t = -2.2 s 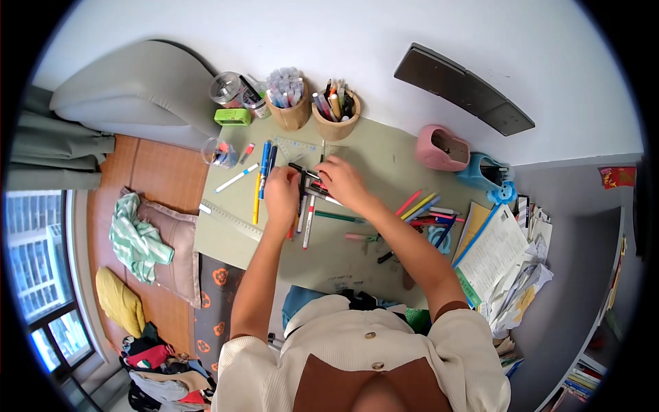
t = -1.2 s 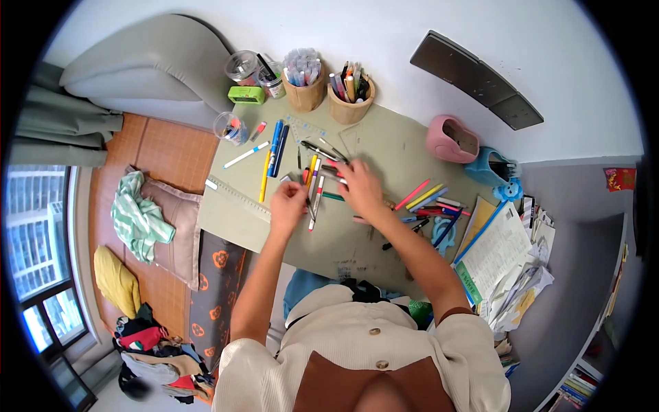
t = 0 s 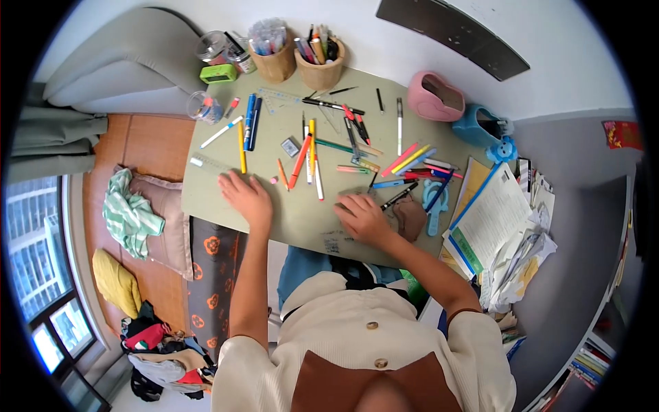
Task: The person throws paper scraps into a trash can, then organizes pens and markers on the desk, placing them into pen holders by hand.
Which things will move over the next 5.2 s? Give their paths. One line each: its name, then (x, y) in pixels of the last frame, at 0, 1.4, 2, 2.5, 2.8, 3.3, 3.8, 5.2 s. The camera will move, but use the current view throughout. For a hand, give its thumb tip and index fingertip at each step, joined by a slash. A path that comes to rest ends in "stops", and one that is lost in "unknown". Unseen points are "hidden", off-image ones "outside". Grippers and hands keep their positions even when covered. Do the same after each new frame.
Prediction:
yellow marker: (242, 147) (297, 181) (300, 159) (306, 151) (283, 118) (310, 39) (311, 49) (311, 49)
dark blue pen: (439, 192) (439, 192) (432, 155) (351, 151) (337, 112) (320, 50) (306, 50) (306, 50)
clear straight ruler: (217, 168) (258, 157) (250, 156) stops
left hand: (250, 180)/(231, 169) (330, 183)/(326, 163) (332, 187)/(339, 178) (292, 162)/(293, 155) (287, 129)/(283, 128) (306, 49)/(303, 40) (280, 117)/(278, 113) (217, 137)/(216, 134)
right hand: (347, 221)/(338, 207) (412, 191)/(421, 181) (414, 166)/(424, 162) (348, 153)/(348, 149) (332, 114)/(337, 110) (324, 51)/(329, 43) (309, 125)/(314, 124) (242, 108)/(244, 101)

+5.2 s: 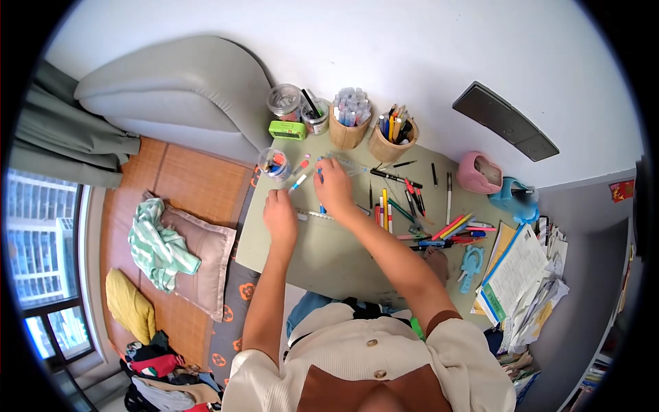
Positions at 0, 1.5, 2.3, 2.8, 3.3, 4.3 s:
white marker with blue band: (295, 185) (395, 133) hidden hidden hidden hidden
long black pen: (395, 178) (397, 178) (416, 137) (419, 126) stops
white pen with grey cap: (449, 198) (449, 198) (449, 198) (449, 198) (449, 198) (443, 143)
black gel pen: (411, 204) (411, 204) (411, 204) (411, 204) (411, 204) (396, 180)
left hand: (287, 196)/(286, 193) (391, 195)/(393, 191) (411, 150)/(423, 132) (391, 150)/(402, 127) (387, 167)/(395, 151) (385, 188)/(385, 180)
right hand: (316, 173)/(319, 166) (425, 192)/(426, 189) (419, 150)/(424, 141) (420, 136)/(429, 114) (441, 162)/(446, 144) (439, 146)/(469, 131)

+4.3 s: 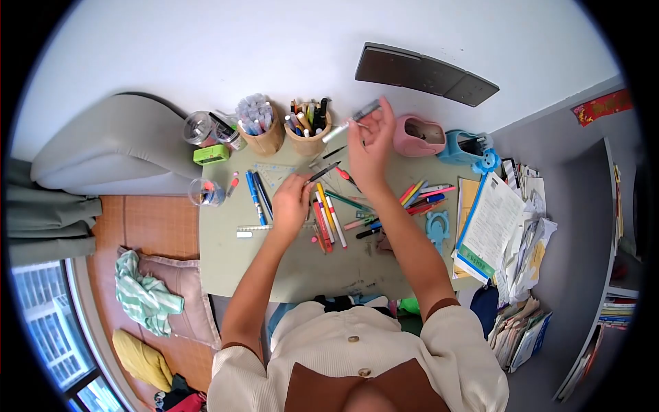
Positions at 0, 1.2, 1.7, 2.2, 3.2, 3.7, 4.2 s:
black gel pen: (322, 172) (294, 197) (298, 187) (382, 193) (481, 146) hidden hidden
left hand: (312, 184)/(309, 176) (285, 210)/(280, 207) (295, 209)/(294, 207) (365, 209)/(365, 204) (441, 182)/(441, 180) (414, 243)/(417, 233) (395, 264)/(399, 249)
right hand: (349, 125)/(378, 99) (312, 195)/(319, 194) (314, 186)/(313, 190) (379, 193)/(374, 185) (486, 154)/(491, 153) (430, 216)/(432, 211) (405, 224)/(408, 222)

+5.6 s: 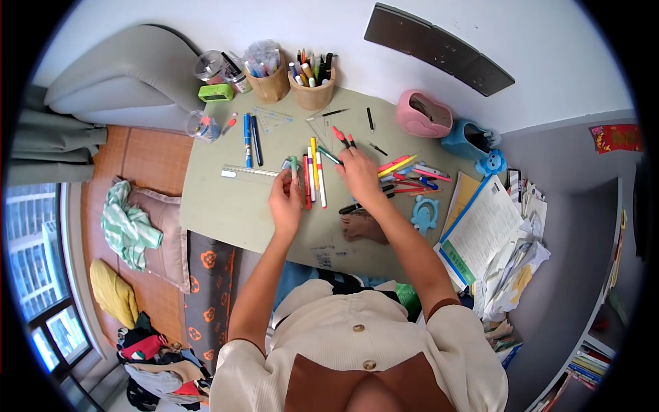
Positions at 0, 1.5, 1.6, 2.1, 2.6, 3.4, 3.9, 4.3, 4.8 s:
pink and green highlighter: (293, 169) (280, 150) stops
orange-red marker: (307, 183) (307, 183) (307, 183) (308, 169) (288, 116) (305, 76) hidden hidden hidden
white marker with red ends: (321, 182) (321, 182) (322, 182) (327, 186) (346, 85) (324, 64) hidden hidden hidden
yellow marker: (314, 162) (314, 162) (314, 162) (314, 162) (314, 162) (314, 162) (314, 162) (324, 162) (338, 57)
white marker with purple band: (311, 175) (311, 175) (311, 175) (311, 175) (311, 175) (311, 175) (311, 175) (314, 170) (298, 65)
left hand: (295, 180)/(288, 170) (306, 178)/(300, 175) (309, 186)/(300, 184) (308, 180)/(298, 181) (299, 117)/(291, 114) (310, 82)/(305, 68) (311, 166)/(307, 166) (319, 165)/(311, 155) (307, 72)/(285, 47)
right hand: (339, 166)/(344, 162) (313, 166)/(324, 162) (314, 171)/(327, 169) (321, 174)/(329, 175) (348, 86)/(361, 66) (327, 71)/(325, 53) (324, 128)/(326, 120) (319, 151)/(320, 140) (345, 60)/(351, 42)

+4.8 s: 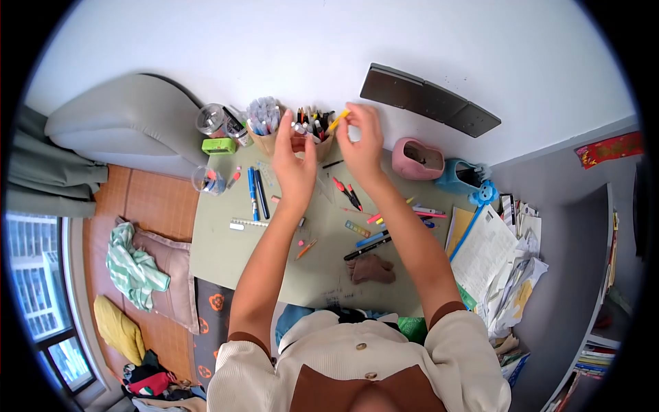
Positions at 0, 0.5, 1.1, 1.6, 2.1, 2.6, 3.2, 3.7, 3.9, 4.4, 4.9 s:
white marker with purple band: (301, 130) (313, 124) hidden hidden hidden hidden hidden hidden hidden hidden hidden
clear set square with blue markings: hidden hidden (279, 173) (299, 174) (388, 183) (424, 156) hidden hidden hidden hidden hidden
clear set square: hidden hidden (317, 176) (330, 182) (400, 188) (429, 158) hidden hidden hidden hidden hidden
pink pen holder: (417, 159) (417, 159) (417, 159) (417, 159) (417, 159) (417, 159) (417, 159) (417, 159) (416, 158) (395, 156) (377, 150)
short black tube: (367, 166) (367, 166) (367, 166) (367, 166) (367, 166) (367, 166) (373, 181) (423, 166) hidden hidden hidden
thin black pen refill: (332, 164) (332, 164) (332, 164) (332, 164) (332, 164) (332, 164) (332, 164) (332, 164) (332, 164) (332, 164) (340, 175)
left hand: (310, 136)/(288, 112) (320, 138)/(324, 118) (277, 185)/(274, 174) (292, 187)/(292, 175) (375, 189)/(375, 181) (333, 181)/(333, 172) (342, 195)/(346, 184) (396, 176)/(398, 158) (394, 170)/(385, 148) (364, 176)/(363, 156) (330, 181)/(329, 171)
right hand: (344, 122)/(349, 105) (343, 137)/(335, 116) (319, 189)/(331, 179) (334, 194)/(333, 189) (400, 191)/(404, 184) (403, 180)/(406, 175) (374, 190)/(378, 183) (421, 173)/(426, 166) (433, 163)/(442, 154) (399, 173)/(403, 164) (392, 169)/(396, 158)

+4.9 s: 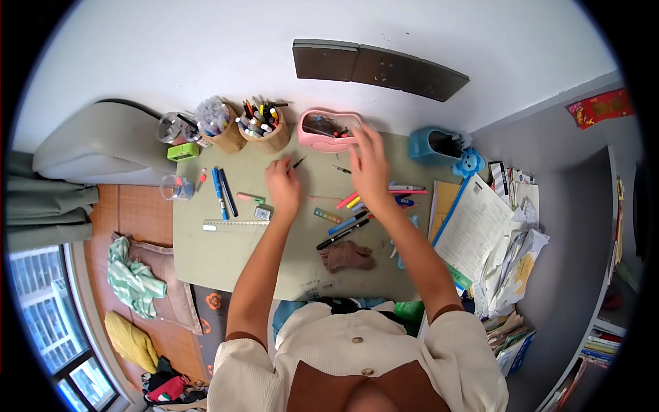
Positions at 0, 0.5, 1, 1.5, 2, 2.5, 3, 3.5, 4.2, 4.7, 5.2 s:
thin black pen refill: (298, 163) (314, 166) hidden hidden hidden hidden hidden hidden hidden hidden hidden
pink marker: (348, 200) (348, 200) (348, 200) (348, 200) (357, 204) (297, 160) (267, 110) (265, 114) hidden hidden hidden
yellow marker: (362, 196) (362, 196) (362, 196) (362, 196) (361, 205) (294, 176) (246, 131) (254, 117) hidden hidden hidden
light blue pen: (375, 199) (375, 199) (375, 199) (375, 199) (375, 199) (375, 199) (375, 199) (375, 199) (375, 199) (372, 197) (237, 137)
white pen with dark clip: (407, 187) (407, 187) (407, 187) (407, 187) (407, 187) (407, 187) (407, 187) (407, 187) (407, 187) (406, 181) (285, 120)
left hand: (292, 170)/(289, 159) (309, 176)/(306, 176) (326, 129)/(310, 110) (310, 172)/(304, 152) (315, 205)/(316, 201) (287, 174)/(287, 169) (248, 133)/(235, 117) (252, 127)/(252, 104) (342, 221)/(342, 214) (356, 204)/(356, 196) (256, 135)/(247, 135)
right hand: (350, 149)/(352, 136) (348, 162)/(354, 156) (365, 140)/(370, 122) (368, 161)/(371, 146) (372, 196)/(368, 196) (302, 177)/(301, 170) (271, 124)/(271, 82) (278, 129)/(269, 108) (396, 201)/(396, 191) (401, 185)/(408, 179) (283, 127)/(288, 117)

